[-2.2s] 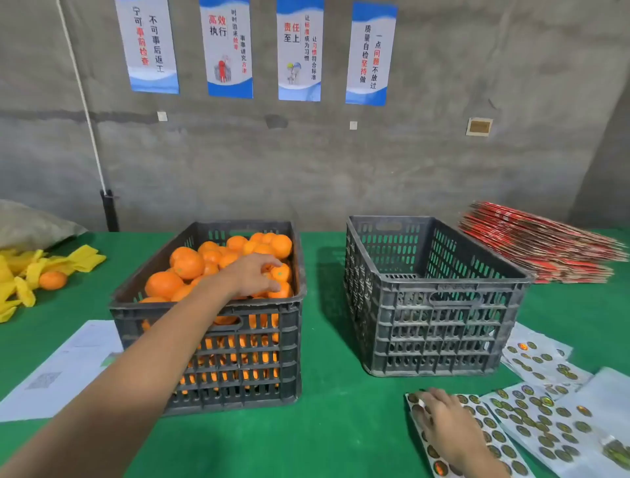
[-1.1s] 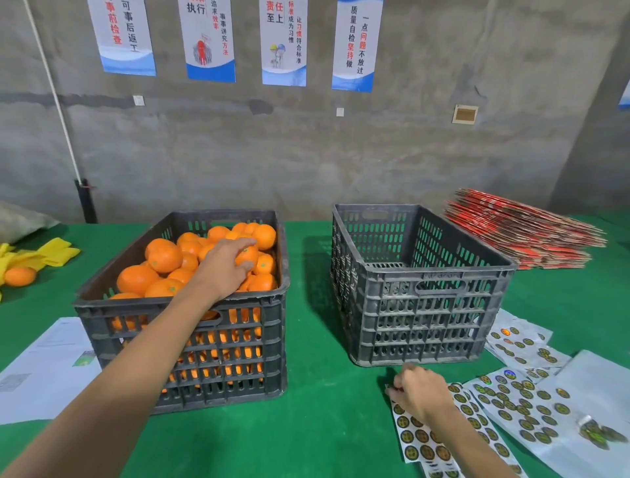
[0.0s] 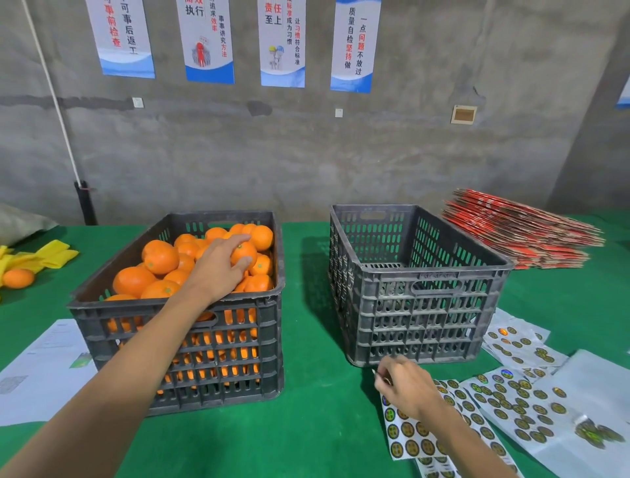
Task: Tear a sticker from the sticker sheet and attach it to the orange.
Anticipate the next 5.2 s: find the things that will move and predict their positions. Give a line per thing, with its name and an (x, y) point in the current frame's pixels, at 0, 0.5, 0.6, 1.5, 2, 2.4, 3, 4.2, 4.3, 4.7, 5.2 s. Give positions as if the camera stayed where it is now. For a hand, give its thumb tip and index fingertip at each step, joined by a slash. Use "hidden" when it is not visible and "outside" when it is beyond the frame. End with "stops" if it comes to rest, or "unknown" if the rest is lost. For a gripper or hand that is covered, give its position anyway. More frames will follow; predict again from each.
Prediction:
sheet of round stickers: (413, 418) (383, 405) (364, 403) (327, 366) (332, 375) (341, 373) (406, 408) hidden hidden hidden hidden
orange: (243, 255) (243, 260) (245, 265) (229, 275) (229, 275) (229, 275) (229, 275) (231, 270) (230, 271) (243, 245) (271, 254)
round gold sticker: hidden hidden hidden (329, 311) (328, 320) (328, 322) (330, 297) (291, 274) (282, 273) (275, 265) (275, 254)
left hand: (250, 258)/(248, 234) (254, 258)/(250, 242) (257, 264)/(253, 251) (324, 315)/(329, 302) (328, 318)/(330, 313) (329, 315)/(335, 319) (321, 295)/(328, 296) (246, 264)/(233, 240) (245, 278)/(233, 248) (250, 239)/(236, 233) (272, 237)/(277, 233)
right hand: (377, 373)/(381, 376) (360, 350)/(344, 350) (352, 354)/(345, 342) (335, 317)/(328, 311) (336, 321)/(325, 320) (346, 316)/(339, 323) (402, 362)/(397, 346) (297, 278)/(301, 290) (288, 276)/(291, 289) (283, 267)/(279, 277) (281, 257)/(281, 266)

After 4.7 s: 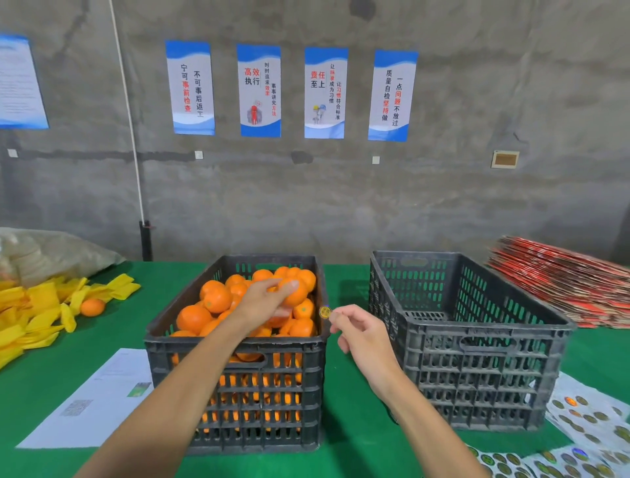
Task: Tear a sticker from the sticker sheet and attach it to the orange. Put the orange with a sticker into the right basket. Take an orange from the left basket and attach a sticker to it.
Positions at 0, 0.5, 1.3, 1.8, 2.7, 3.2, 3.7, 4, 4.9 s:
sheet of round stickers: hidden hidden (462, 466) (462, 466) (462, 466) outside outside outside outside
orange: (292, 291) (321, 301) (342, 305) (430, 284) (424, 373) hidden hidden hidden hidden
orange: hidden hidden hidden hidden (291, 297) (314, 290) (310, 292) (308, 290) (313, 293)
round gold sticker: (325, 312) (325, 302) (340, 294) hidden hidden hidden hidden hidden hidden
left hand: (300, 285)/(285, 278) (323, 286)/(326, 281) (330, 283)/(343, 278) (273, 308)/(270, 292) (292, 300)/(275, 293) (311, 278)/(292, 274) (309, 283)/(284, 274) (309, 283)/(285, 275) (308, 279)/(314, 270)
right hand: (332, 315)/(328, 325) (331, 305)/(330, 314) (342, 286)/(342, 284) (421, 283)/(426, 272) (468, 312)/(462, 320) (440, 445)/(446, 454) (442, 442)/(443, 447) (438, 439)/(435, 436) (321, 283)/(317, 283)

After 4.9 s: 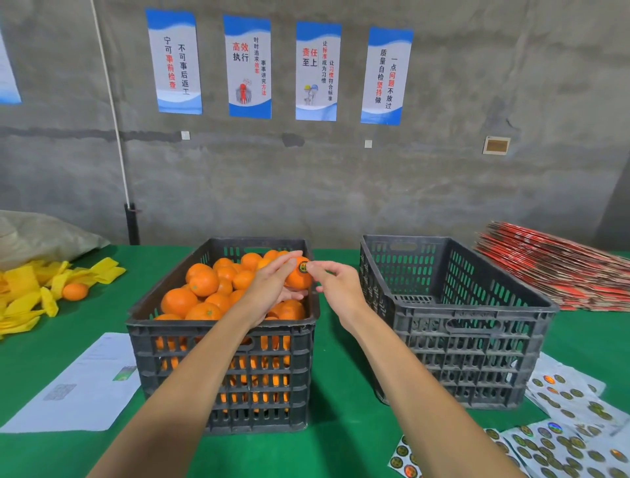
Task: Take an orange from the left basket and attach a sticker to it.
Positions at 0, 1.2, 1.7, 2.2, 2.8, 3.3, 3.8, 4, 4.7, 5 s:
sheet of round stickers: (408, 457) (408, 457) (408, 457) (408, 457) (442, 474) (440, 474) (433, 472) (434, 469) (436, 470) (441, 451)
orange: (298, 273) (384, 277) (422, 301) (489, 376) (489, 376) (489, 376) hidden hidden hidden hidden
orange: hidden hidden (208, 310) (233, 264) (337, 291) (343, 300) (340, 295) stops
left hand: (297, 261)/(303, 253) (312, 269)/(317, 259) (228, 318)/(196, 293) (253, 269)/(223, 264) (349, 310)/(342, 269) (354, 320)/(349, 277) (354, 313)/(345, 271) stops
right hand: (309, 266)/(305, 266) (364, 266)/(379, 259) (405, 291)/(421, 281) (425, 300)/(427, 309) (410, 435)/(414, 429) (411, 437)/(417, 415) (415, 438)/(420, 408) (412, 439)/(419, 414) (411, 422)/(426, 412) (413, 428)/(418, 415)

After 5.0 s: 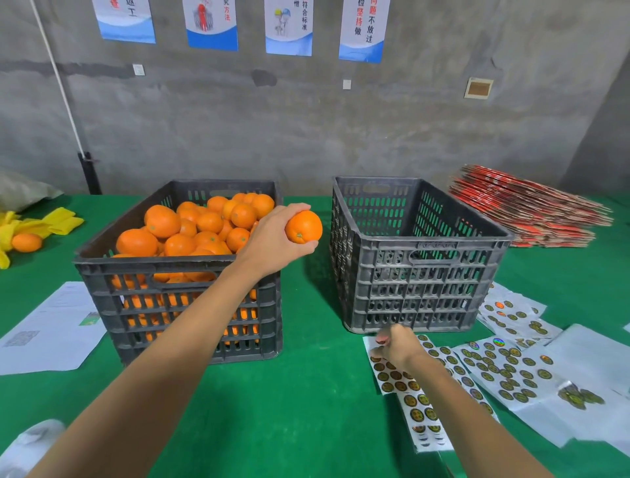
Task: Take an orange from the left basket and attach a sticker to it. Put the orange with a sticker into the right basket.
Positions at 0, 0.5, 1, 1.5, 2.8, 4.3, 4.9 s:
orange: (303, 228) (303, 228) (303, 228) (305, 227) (310, 216) (375, 303) (375, 303)
orange: hidden hidden hidden hidden hidden (222, 201) (302, 225)
left hand: (319, 244)/(309, 205) (319, 244)/(309, 204) (318, 243)/(308, 204) (318, 235)/(305, 204) (302, 207)/(296, 193) (240, 214)/(210, 190) (323, 238)/(300, 214)
right hand: (375, 350)/(381, 339) (376, 337)/(382, 338) (385, 329)/(387, 336) (337, 267)/(336, 268) (297, 231)/(310, 196) (373, 311)/(377, 321) (378, 351)/(382, 349)

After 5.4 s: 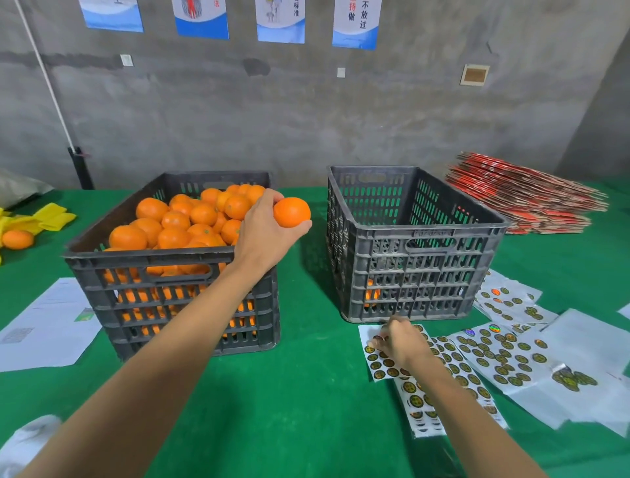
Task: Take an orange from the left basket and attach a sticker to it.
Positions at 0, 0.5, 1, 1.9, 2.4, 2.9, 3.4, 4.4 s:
orange: (291, 213) (288, 212) (286, 212) (293, 214) (290, 217) (340, 204) (389, 217) (429, 274)
left hand: (312, 223)/(287, 201) (310, 221)/(283, 202) (308, 218)/(281, 199) (308, 225)/(294, 197) (305, 214)/(297, 190) (271, 204)/(271, 195) (210, 250)/(176, 255) (285, 216)/(268, 187)
right hand: (371, 339)/(387, 343) (378, 332)/(385, 336) (385, 326)/(391, 333) (314, 198)/(316, 203) (306, 242)/(304, 202) (330, 217)/(355, 188) (380, 212)/(401, 207) (379, 331)/(371, 337)

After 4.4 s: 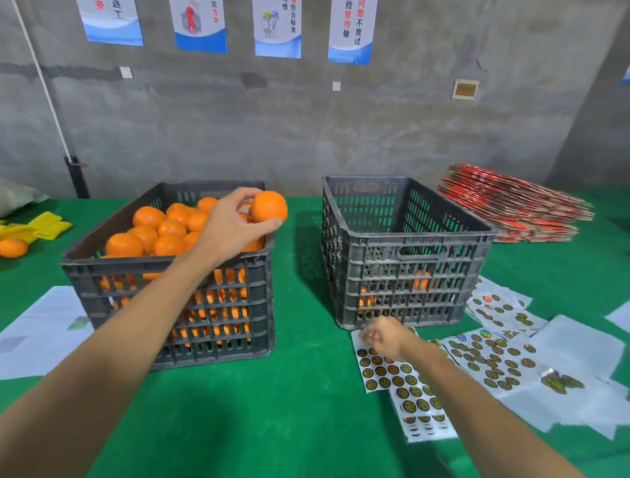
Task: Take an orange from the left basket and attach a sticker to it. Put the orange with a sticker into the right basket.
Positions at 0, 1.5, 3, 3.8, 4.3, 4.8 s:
orange: (268, 208) (286, 220) (361, 218) hidden hidden hidden
orange: hidden hidden hidden hidden (189, 190) (271, 212)
left hand: (279, 224)/(263, 195) (299, 235)/(282, 206) (184, 232)/(163, 216) (140, 253)/(128, 244) (211, 186)/(180, 201) (288, 212)/(268, 209)
right hand: (372, 338)/(365, 344) (322, 220)/(319, 221) (352, 225)/(372, 199) (371, 237)/(367, 224) (362, 318)/(371, 321) (369, 353)/(383, 346)

